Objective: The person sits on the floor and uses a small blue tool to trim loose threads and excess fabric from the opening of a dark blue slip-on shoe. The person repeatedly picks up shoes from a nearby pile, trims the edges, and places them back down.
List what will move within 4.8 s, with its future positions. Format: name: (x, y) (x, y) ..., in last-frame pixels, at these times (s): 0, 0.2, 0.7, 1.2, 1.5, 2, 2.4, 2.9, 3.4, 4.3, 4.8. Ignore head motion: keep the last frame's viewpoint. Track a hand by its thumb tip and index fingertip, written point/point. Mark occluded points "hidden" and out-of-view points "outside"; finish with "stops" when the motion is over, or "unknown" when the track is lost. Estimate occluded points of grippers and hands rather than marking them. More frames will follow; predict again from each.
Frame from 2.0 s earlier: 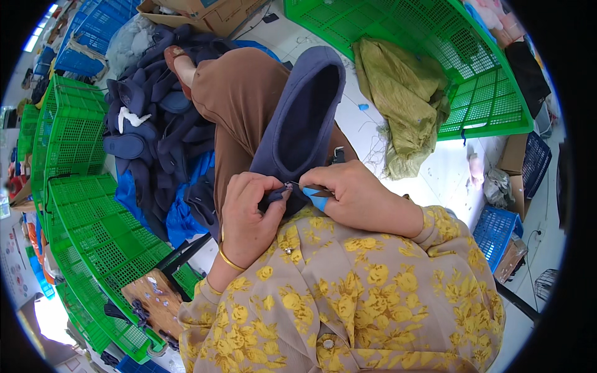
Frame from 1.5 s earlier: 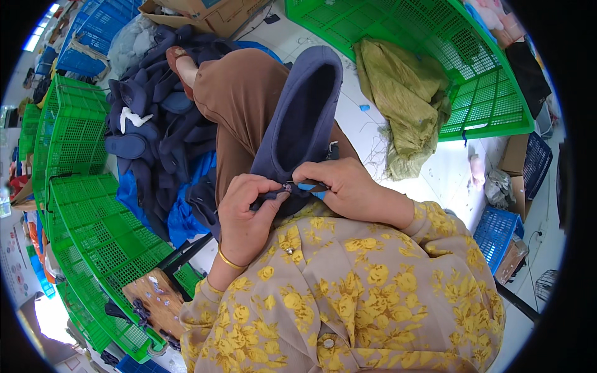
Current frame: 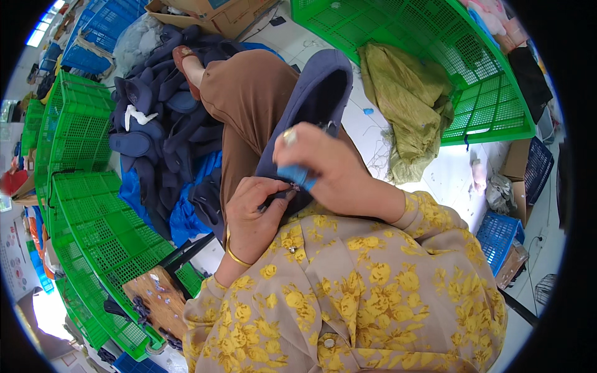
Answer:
dark blue slip-on shoe with bow: (303, 117) (300, 117) (290, 117) (303, 132) (304, 130) (305, 130) (307, 129) (308, 128) (307, 128) (303, 128) (301, 131)
small black thread snips: (312, 173) (314, 176) (316, 183) (318, 188) (320, 191) (312, 184) (312, 182) (310, 191) (308, 188) (292, 195) (305, 154)
left hand: (283, 196)/(281, 187) (283, 195)/(279, 187) (284, 193)/(281, 185) (283, 193)/(280, 185) (283, 194)/(280, 186) (284, 195)/(281, 187) (283, 199)/(285, 190) (282, 200)/(284, 190) (279, 201)/(286, 190) (279, 204)/(280, 196) (257, 184)/(272, 165)
right hand: (294, 164)/(286, 159) (295, 158)/(289, 152) (292, 148)/(287, 138) (333, 168)/(321, 162) (327, 196)/(306, 184) (321, 190)/(306, 186) (325, 189)/(315, 187) (321, 195)/(306, 185) (308, 191)/(303, 172) (294, 187)/(283, 183) (282, 164)/(273, 165)

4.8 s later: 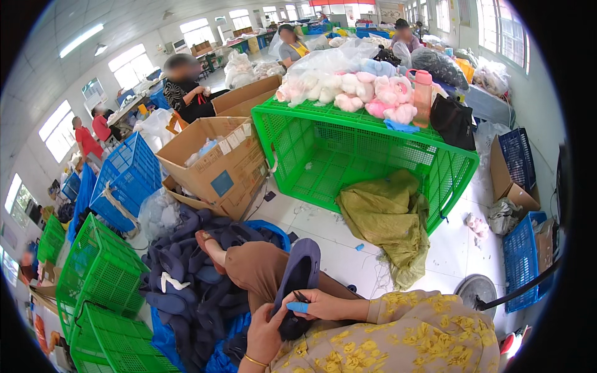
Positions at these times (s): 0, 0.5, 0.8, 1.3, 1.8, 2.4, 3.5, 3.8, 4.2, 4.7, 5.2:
dark blue slip-on shoe with bow: (298, 284) (270, 282) (273, 289) (276, 310) (278, 308) (286, 305) (295, 296) (298, 299) (296, 302) (285, 299) (293, 303)
small black thread snips: (302, 297) (306, 289) (309, 283) (331, 287) (343, 292) (341, 301) (324, 304) (321, 310) (335, 299) (350, 281) (357, 274)
left hand: (277, 323)/(284, 309) (269, 316)/(267, 310) (284, 306)/(276, 302) (264, 294)/(262, 300) (269, 282)/(269, 281) (280, 294)/(276, 292) (288, 285)/(283, 292) (291, 279)/(285, 293) (287, 283)/(284, 294) (311, 307)/(298, 296) (289, 302)/(290, 299)
right hand: (289, 306)/(284, 308) (288, 309)/(284, 309) (296, 290)/(292, 289) (317, 295)/(315, 296) (332, 299)/(330, 301) (336, 304)/(337, 299) (308, 318)/(325, 309) (306, 320)/(324, 312) (314, 314)/(334, 308) (330, 295)/(346, 291) (344, 279)/(352, 283)

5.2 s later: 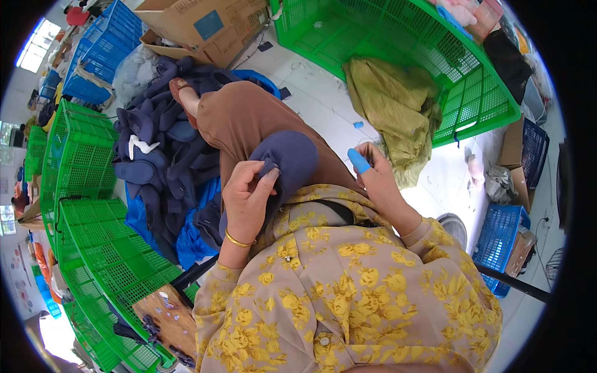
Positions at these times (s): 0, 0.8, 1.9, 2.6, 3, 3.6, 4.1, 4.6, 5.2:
dark blue slip-on shoe with bow: (277, 175) (277, 172) (278, 173) (277, 161) (272, 157) (280, 165) (281, 163) (284, 159) (274, 163)
small black thread snips: (368, 157) (314, 182) (308, 181) (288, 178) (284, 179) (365, 202) (302, 215) (258, 228) (295, 176)
left hand: (272, 173)/(274, 168) (269, 171)/(272, 165) (268, 170)/(274, 168) (276, 174)/(281, 174) (275, 173)/(278, 169) (275, 164)/(275, 168) (280, 167)/(274, 166) (285, 171)/(283, 171) (275, 181)/(275, 179)
right hand: (350, 158)/(358, 166) (310, 188)/(298, 182) (311, 185)/(296, 173) (285, 178)/(282, 161) (293, 179)/(283, 169) (326, 221)/(311, 215) (305, 267)/(281, 269) (269, 269)/(247, 280) (304, 180)/(283, 172)

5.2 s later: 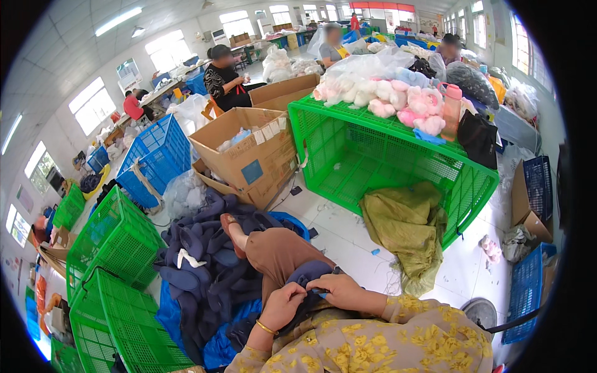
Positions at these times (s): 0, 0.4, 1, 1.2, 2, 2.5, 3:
small black thread snips: (318, 291) (312, 295) (338, 265) (351, 259) (347, 261) (350, 263) (361, 284)
left hand: (304, 294)/(304, 293) (304, 293)/(303, 290) (301, 291)/(304, 291) (297, 293)/(300, 293) (300, 287)/(296, 291) (307, 284)/(295, 285) (306, 287)/(298, 290)
right hand: (325, 293)/(309, 288) (318, 298)/(305, 290) (326, 270)/(324, 270) (339, 261)/(339, 266) (334, 265)/(335, 269) (336, 266)/(338, 270) (342, 294)/(338, 294)

